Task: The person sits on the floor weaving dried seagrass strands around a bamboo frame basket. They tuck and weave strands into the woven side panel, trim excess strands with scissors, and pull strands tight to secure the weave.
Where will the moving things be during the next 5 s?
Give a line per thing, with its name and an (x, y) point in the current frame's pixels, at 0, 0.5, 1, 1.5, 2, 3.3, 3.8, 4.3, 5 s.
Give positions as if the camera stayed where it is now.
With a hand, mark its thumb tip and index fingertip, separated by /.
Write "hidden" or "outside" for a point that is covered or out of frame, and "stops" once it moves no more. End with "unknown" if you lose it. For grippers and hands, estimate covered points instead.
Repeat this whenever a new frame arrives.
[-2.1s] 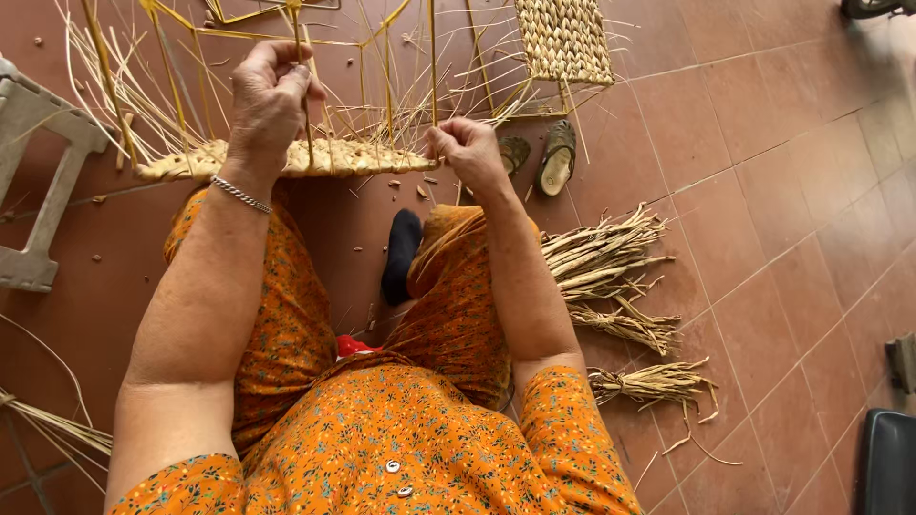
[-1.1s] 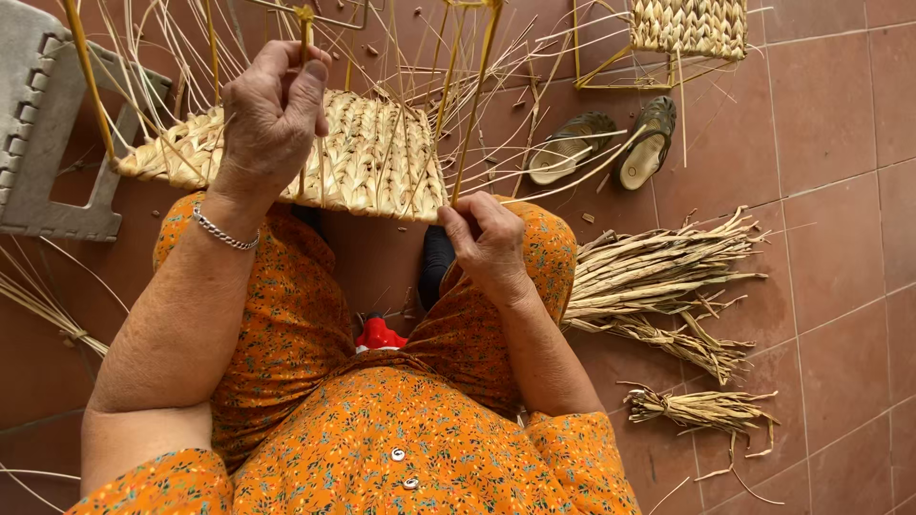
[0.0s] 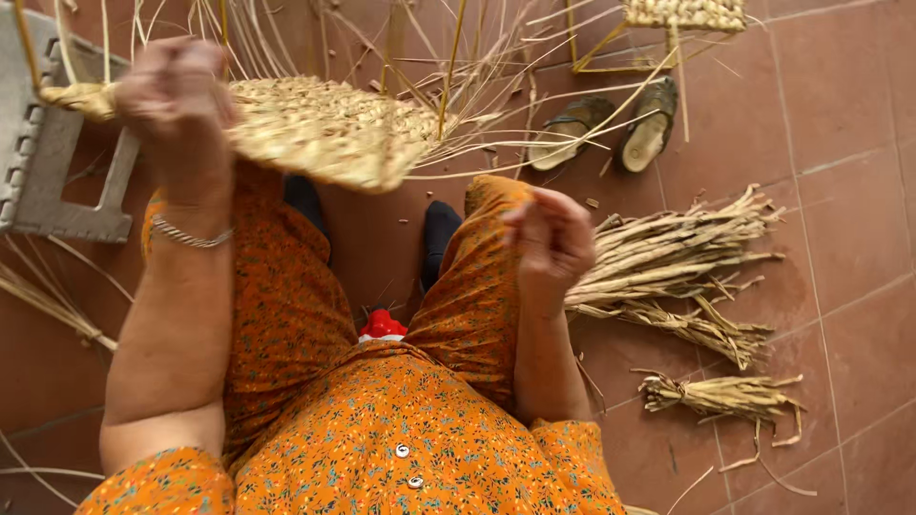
large woven basket with yellow frame: (293, 122) (319, 157) (362, 274) (373, 266) (365, 278) hidden (348, 270) (358, 274) (382, 275)
black metal scissors: hidden hidden hidden hidden hidden (597, 425) (547, 378) (545, 385) (536, 378)
left hand: (199, 44)/(219, 58) (77, 76)/(121, 94) (293, 137)/(294, 145) (397, 140)/(390, 142) (292, 182)/(290, 177) unknown
right hand: (529, 208)/(535, 187) (719, 217)/(674, 173) (650, 379)/(619, 324) (609, 345)/(607, 342) (552, 377)/(569, 391) (588, 451)/(613, 417) (546, 411)/(570, 371) (538, 408)/(560, 374) (528, 406)/(552, 374)

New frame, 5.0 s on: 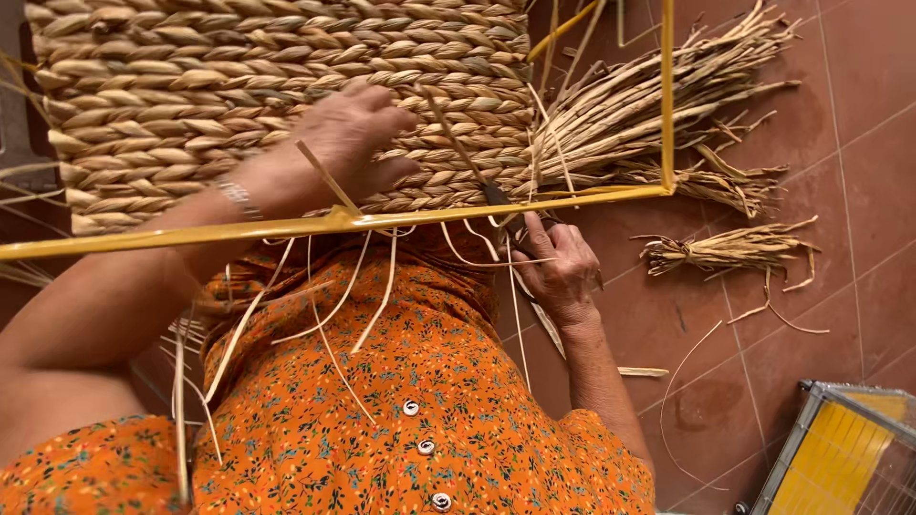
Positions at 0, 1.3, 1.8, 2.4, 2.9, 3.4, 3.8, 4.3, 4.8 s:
large woven basket with yellow frame: (279, 114) (279, 114) (279, 114) (279, 114) (279, 114) (279, 114) (279, 114) (279, 114) (240, 48)
black metal scissors: (512, 217) (520, 201) (503, 189) (498, 184) (571, 282) (594, 243) (565, 185) (573, 157) (565, 147)
short brown seagrass strand: (455, 140) (509, 98) (510, 100) (511, 81) (422, 27) (389, 17) (340, 52) outside hidden
left hand: (410, 173)/(406, 131) (497, 121)/(487, 122) (501, 127)/(490, 123) (499, 116)/(486, 120) (433, 24)/(437, 31) (398, 19)/(413, 6) (321, 100)/(327, 83) (18, 315)/(31, 289) outside
right hand: (509, 250)/(526, 207) (518, 235)/(548, 195) (492, 221)/(526, 180) (487, 213)/(517, 174) (547, 288)/(567, 257) (602, 233)/(603, 212) (549, 185)/(571, 153) (541, 173)/(566, 147) (535, 163)/(557, 136)

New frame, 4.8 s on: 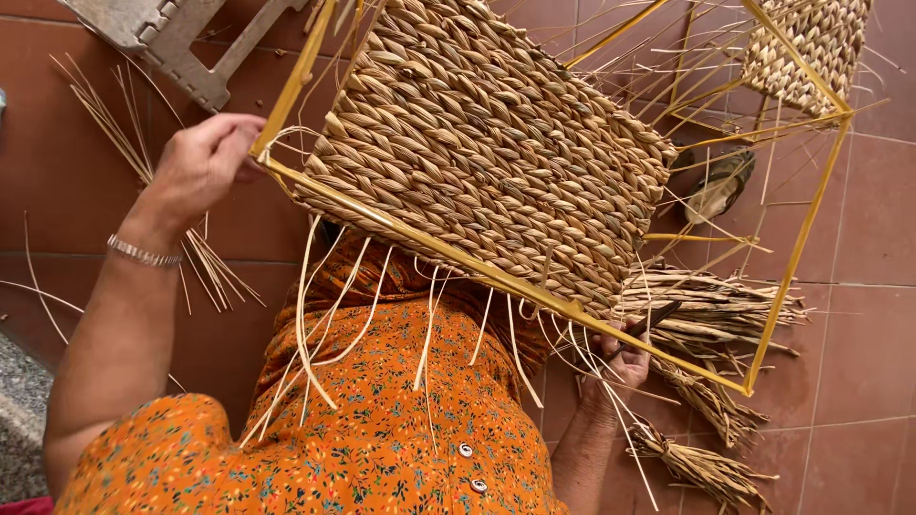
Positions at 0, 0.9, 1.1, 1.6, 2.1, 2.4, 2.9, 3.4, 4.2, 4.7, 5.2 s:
black metal scissors: (637, 329) (895, 489) (750, 250) (507, 166) (498, 157) (492, 156) (494, 153) (495, 146) (489, 262) (484, 259) (465, 257)
left hand: (251, 127)/(264, 126) (388, 108)/(401, 93) (381, 130)/(395, 121) (368, 140)/(384, 138) (377, 137)/(357, 145) (376, 135)/(350, 141) (375, 137)/(362, 145) (385, 140)/(378, 146) (352, 209)/(335, 147) (359, 190)/(384, 181) (355, 199)/(379, 182)
right hand: (610, 328)/(633, 317) outside (721, 277)/(762, 220) (513, 181)/(503, 138) (499, 176)/(491, 131) (495, 173)/(485, 128) (495, 169)/(485, 128) (502, 162)/(492, 130) (500, 283)/(480, 239) (488, 279)/(473, 239) (473, 282)/(464, 233)

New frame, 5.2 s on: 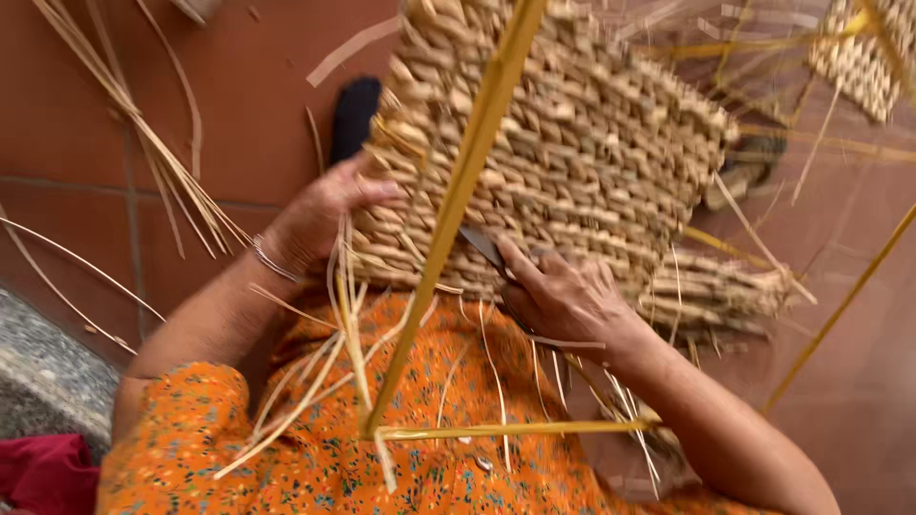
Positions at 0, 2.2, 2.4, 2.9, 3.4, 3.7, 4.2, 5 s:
large woven basket with yellow frame: (544, 164) (514, 204) (462, 157) hidden outside hidden hidden hidden
black metal scissors: (501, 265) hidden (789, 253) outside outside (637, 121) (667, 187) (805, 269)
left hand: (383, 185)/(407, 159) (407, 108)/(416, 133) (365, 107)/(395, 98) outside outside outside (310, 139)/(316, 131) (776, 145)/(750, 140)
right hand: (507, 293)/(503, 238) (796, 251)/(804, 228) (828, 220)/(824, 194) outside outside (669, 75)/(643, 74) (701, 159)/(656, 147) (844, 287)/(821, 242)

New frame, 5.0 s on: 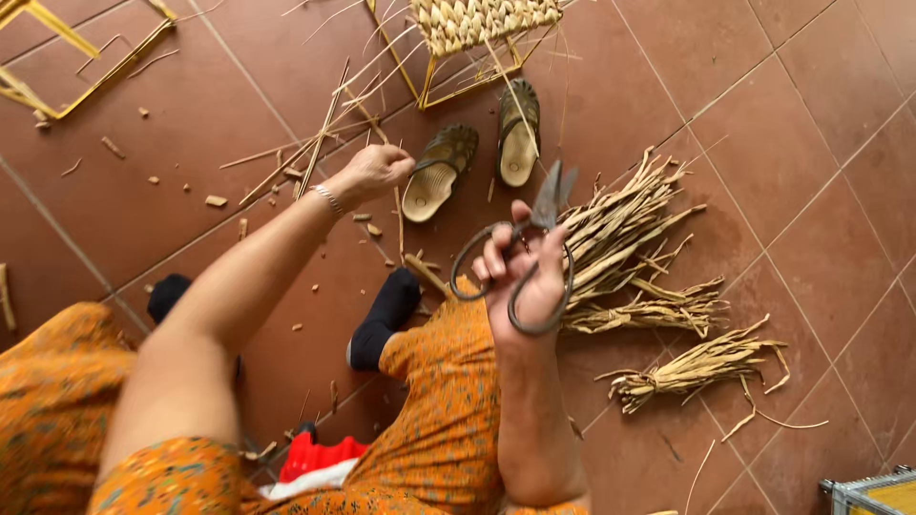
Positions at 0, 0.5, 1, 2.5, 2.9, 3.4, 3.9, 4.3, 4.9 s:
small woven basket with yellow frame: (484, 21) outside outside (148, 228) (132, 182) (107, 264) (240, 291) (252, 306) (246, 308)
black metal scissors: (527, 243) (513, 229) (513, 236) (452, 129) (470, 136) (498, 233) (456, 276) (389, 267) (480, 295)
left hand: (431, 156)/(425, 159) (453, 3)/(438, 39) outside outside outside outside (47, 453)/(51, 434) (70, 418)/(87, 413) (117, 382)/(119, 377)
right hand: (567, 230)/(517, 209) (550, 222)/(497, 210) (550, 228)/(503, 213) (446, 91)/(444, 78) (496, 91)/(472, 84) (523, 177)/(502, 161) (469, 239)/(458, 227) (401, 198)/(384, 210) (473, 266)/(470, 249)

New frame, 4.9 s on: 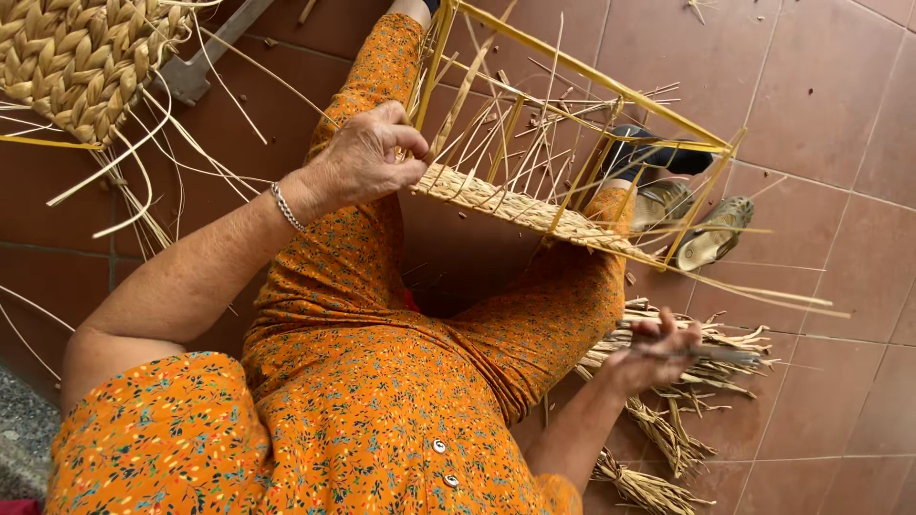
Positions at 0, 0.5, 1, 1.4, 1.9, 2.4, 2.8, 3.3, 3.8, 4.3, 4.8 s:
small woven basket with yellow frame: (530, 200) (535, 208) (537, 207) (519, 227) stops
black metal scissors: (694, 351) (441, 269) (429, 261) (429, 268) (638, 362) (553, 389) (565, 398) (584, 412) stops
long flat seagrass strand: (465, 86) (436, 90) (432, 98) (422, 77) (441, 380) (587, 354) (600, 380) (613, 356) (610, 361) (616, 391) (582, 356)
left hand: (420, 165)/(417, 161) (420, 168)/(416, 164) (423, 181)/(426, 171) (420, 150)/(420, 145) (395, 340)/(417, 321) (466, 341)/(464, 347) (475, 357)/(469, 351) (537, 332)/(525, 351) (500, 348)/(487, 366) (507, 335)/(513, 316) (525, 249)/(541, 241)
right hand: (695, 325)/(692, 309) (475, 257)/(410, 266) (473, 233)/(402, 245) (461, 239)/(402, 260) (616, 349)/(629, 343) (562, 371)/(582, 375) (581, 342)/(576, 334) (588, 318)/(571, 311) (610, 313)/(597, 305) (610, 309)/(609, 298) (556, 267)/(548, 263)

